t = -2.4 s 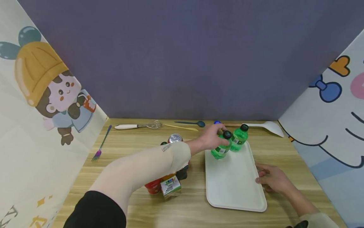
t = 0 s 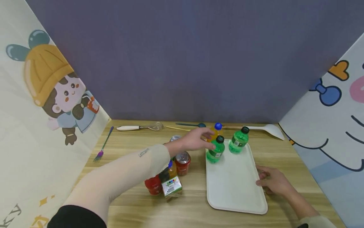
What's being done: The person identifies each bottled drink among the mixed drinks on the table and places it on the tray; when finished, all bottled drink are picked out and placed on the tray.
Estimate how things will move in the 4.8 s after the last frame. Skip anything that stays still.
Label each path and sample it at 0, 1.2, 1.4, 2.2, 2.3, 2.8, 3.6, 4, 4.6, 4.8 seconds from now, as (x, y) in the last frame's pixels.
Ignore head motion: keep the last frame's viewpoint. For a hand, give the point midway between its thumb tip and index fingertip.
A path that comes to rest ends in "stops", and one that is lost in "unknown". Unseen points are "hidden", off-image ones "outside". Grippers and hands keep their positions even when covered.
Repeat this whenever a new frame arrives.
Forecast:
left hand: (217, 141) (177, 130) (174, 135) (154, 147) (152, 149) (149, 158) (154, 162) stops

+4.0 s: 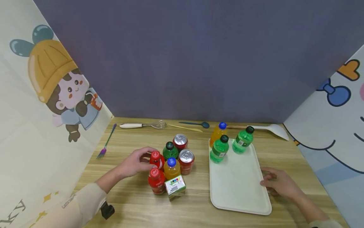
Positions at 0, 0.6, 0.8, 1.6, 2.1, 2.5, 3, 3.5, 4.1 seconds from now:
red bottle with red cap: (157, 160) (157, 160) (157, 160) (154, 156) (147, 147) (143, 136) (148, 124) (165, 117) (202, 124)
left hand: (158, 161) (160, 161) (160, 161) (155, 154) (148, 142) (144, 129) (148, 117) (166, 110) (206, 115)

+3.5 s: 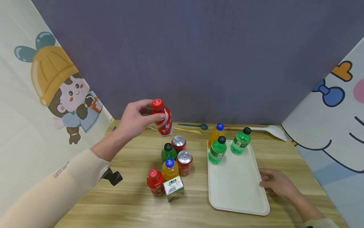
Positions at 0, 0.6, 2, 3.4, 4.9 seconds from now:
red bottle with red cap: (163, 118) (198, 124) (247, 145) (240, 156) (238, 155)
left hand: (164, 111) (202, 116) (258, 139) (249, 150) (242, 146)

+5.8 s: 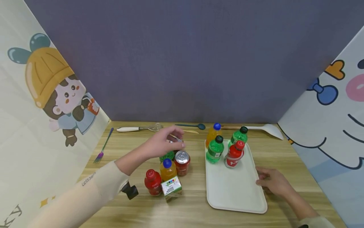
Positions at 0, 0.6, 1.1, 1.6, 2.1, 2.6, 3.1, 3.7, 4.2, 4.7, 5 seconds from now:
green soda bottle with black cap: (167, 155) (167, 155) (166, 153) (166, 152) (167, 152) (167, 151) (163, 151) (153, 142) (156, 135) (174, 133) (192, 136)
left hand: (186, 141) (167, 144) (168, 152) (170, 152) (169, 152) (169, 151) (165, 149) (152, 134) (155, 126) (176, 123) (196, 127)

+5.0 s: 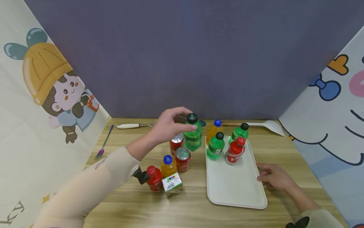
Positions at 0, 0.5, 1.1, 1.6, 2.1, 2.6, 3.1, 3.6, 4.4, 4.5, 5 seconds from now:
green soda bottle with black cap: (193, 133) (221, 145) (245, 159) (254, 168) (255, 172) stops
left hand: (197, 124) (230, 136) (257, 152) (266, 160) (268, 165) (270, 168) (269, 168) (261, 167) (222, 152) (213, 150) (177, 151)
right hand: (260, 172) (260, 172) (261, 173) (263, 175) (263, 176) (265, 180) stops

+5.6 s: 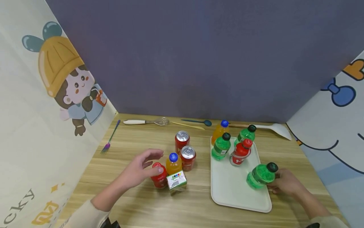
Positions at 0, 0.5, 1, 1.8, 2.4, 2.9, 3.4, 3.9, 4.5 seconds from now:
red bottle with red cap: (159, 176) (159, 176) (159, 176) (159, 176) (158, 175) (152, 168) (148, 154) (162, 139) (184, 132)
left hand: (164, 161) (163, 171) (162, 173) (161, 173) (160, 172) (152, 163) (149, 148) (163, 133) (187, 126)

